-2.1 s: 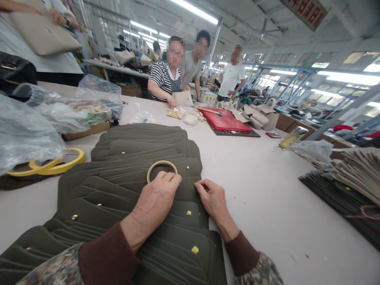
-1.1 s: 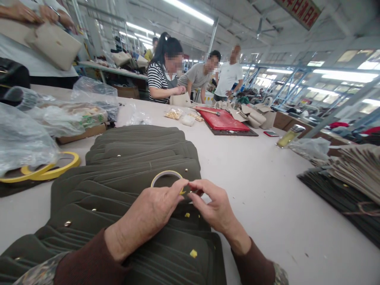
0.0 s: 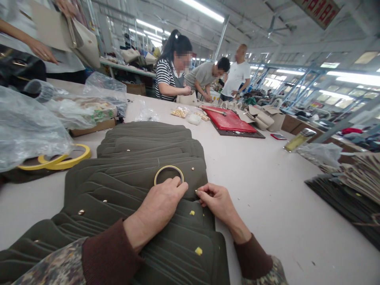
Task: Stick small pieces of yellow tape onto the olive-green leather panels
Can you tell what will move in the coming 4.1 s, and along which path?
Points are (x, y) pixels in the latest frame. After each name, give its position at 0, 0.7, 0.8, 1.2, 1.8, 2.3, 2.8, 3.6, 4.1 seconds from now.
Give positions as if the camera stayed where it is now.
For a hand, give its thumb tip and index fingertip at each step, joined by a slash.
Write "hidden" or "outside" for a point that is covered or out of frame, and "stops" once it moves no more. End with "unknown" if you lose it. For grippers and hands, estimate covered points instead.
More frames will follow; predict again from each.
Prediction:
thin roll of yellow tape: (169, 178) (168, 179) (168, 179) (165, 171) (177, 180) (179, 183) (168, 166) (170, 172) (169, 172)
left hand: (178, 193)/(182, 196) (178, 192)/(181, 196) (179, 192)/(181, 195) (178, 183)/(180, 185) (187, 195)/(192, 186) (190, 192)/(190, 198) (179, 180)/(182, 182) (179, 186)/(182, 189) (179, 185)/(180, 187)
right hand: (198, 192)/(197, 196) (199, 196)/(197, 197) (198, 194)/(195, 196) (198, 197)/(196, 201) (197, 194)/(191, 194) (199, 184)/(199, 187) (198, 183)/(198, 186) (197, 193)/(194, 196) (199, 195)/(196, 196)

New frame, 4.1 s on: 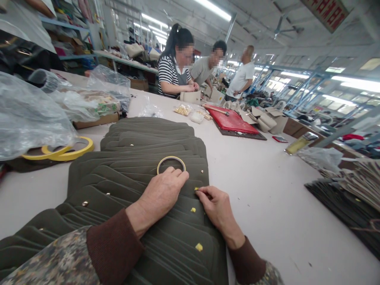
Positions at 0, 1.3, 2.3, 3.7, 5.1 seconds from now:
thin roll of yellow tape: (172, 169) (181, 177) (178, 180) (183, 187) (184, 180)
left hand: (181, 182)/(182, 184) (191, 189)/(192, 195) (188, 197)/(188, 202) (191, 206)/(192, 213) (194, 193)/(195, 195)
right hand: (200, 192)/(197, 193) (202, 191)/(199, 194) (208, 201)/(208, 202) (211, 206)/(208, 206) (206, 194)/(200, 198)

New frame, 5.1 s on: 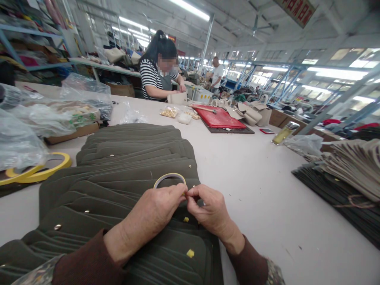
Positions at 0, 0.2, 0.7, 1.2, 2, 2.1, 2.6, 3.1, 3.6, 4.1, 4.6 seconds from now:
thin roll of yellow tape: (170, 184) (166, 185) (165, 182) (163, 182) (156, 174) (160, 176) (167, 184) (167, 184) (165, 180) stops
left hand: (180, 197)/(182, 199) (179, 194)/(179, 201) (174, 195)/(178, 199) (174, 196)/(177, 199) (168, 187)/(170, 190) (171, 189)/(174, 190) (179, 198)/(182, 192) (181, 194)/(181, 201) (175, 194)/(177, 197) stops
right hand: (193, 196)/(187, 201) (191, 197)/(187, 200) (196, 186)/(197, 188) (195, 187)/(195, 184) (193, 196)/(192, 201) (195, 189)/(193, 191) (188, 195)/(183, 194) (188, 191)/(187, 194) (195, 187)/(196, 191) (196, 186)/(197, 186) (193, 188)/(191, 191)

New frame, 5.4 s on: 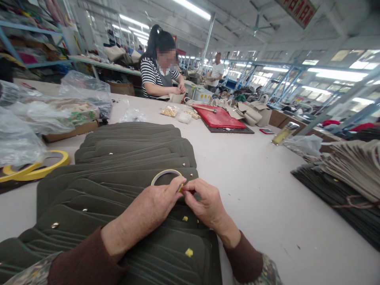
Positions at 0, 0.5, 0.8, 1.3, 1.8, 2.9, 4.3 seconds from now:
thin roll of yellow tape: (167, 182) (166, 181) (156, 178) (156, 179) (156, 179) (162, 181) (156, 183)
left hand: (177, 195)/(182, 185) (177, 190)/(176, 197) (164, 191)/(169, 194) (165, 192)/(170, 196) (166, 192)/(169, 196) (173, 192)/(175, 196) (166, 195)/(170, 198)
right hand: (188, 191)/(182, 194) (188, 185)/(188, 188) (196, 180)/(196, 183) (192, 185)/(191, 187) (192, 185)/(190, 189) (185, 194)/(181, 197) (188, 191)/(185, 192)

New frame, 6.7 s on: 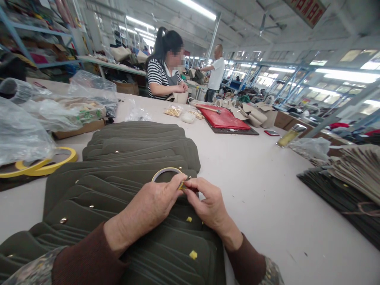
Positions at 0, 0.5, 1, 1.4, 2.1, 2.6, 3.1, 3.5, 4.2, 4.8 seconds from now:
thin roll of yellow tape: (167, 180) (167, 180) (160, 177) (160, 178) (161, 178) (164, 180) (162, 180) (164, 178) (156, 176) (156, 190)
left hand: (179, 192)/(185, 180) (178, 190)/(179, 197) (169, 191)/(172, 195) (170, 192)/(173, 196) (171, 192)/(173, 195) (176, 192)/(185, 177) (173, 189)/(175, 192) (175, 187)/(175, 194) (167, 188)/(170, 193) (165, 203)/(169, 211)
right hand: (188, 191)/(183, 189) (188, 191)/(185, 194) (195, 184)/(195, 186) (191, 192)/(189, 194) (189, 190)/(188, 194) (190, 188)/(185, 183) (186, 190)/(179, 193) (187, 180)/(187, 183) (190, 184)/(188, 185) (184, 193)/(182, 193)

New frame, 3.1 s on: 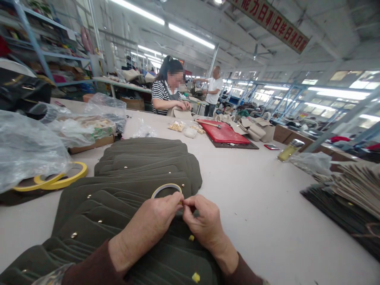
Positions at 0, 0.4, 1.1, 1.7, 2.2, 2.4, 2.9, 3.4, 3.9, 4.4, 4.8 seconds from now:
thin roll of yellow tape: (167, 196) (169, 194) (161, 191) (161, 205) (160, 206) (160, 206) (161, 200) (163, 195) (166, 197) (162, 196) (161, 196)
left hand: (177, 205)/(179, 208) (179, 203)/(179, 210) (171, 204)/(173, 209) (169, 220)/(173, 228) (169, 221)/(172, 228) (169, 221)/(172, 227) (173, 222)/(175, 223) (172, 211)/(174, 213) (176, 210)/(182, 199) (174, 204)/(174, 212) (173, 203)/(175, 210)
right hand: (190, 206)/(183, 209) (190, 196)/(190, 199) (193, 200)/(190, 201) (187, 209)/(185, 209) (185, 221)/(181, 224) (186, 218)/(182, 211) (186, 218)/(184, 220) (186, 220)/(185, 224) (186, 209)/(180, 207) (184, 206)/(181, 208) (179, 203)/(180, 206)

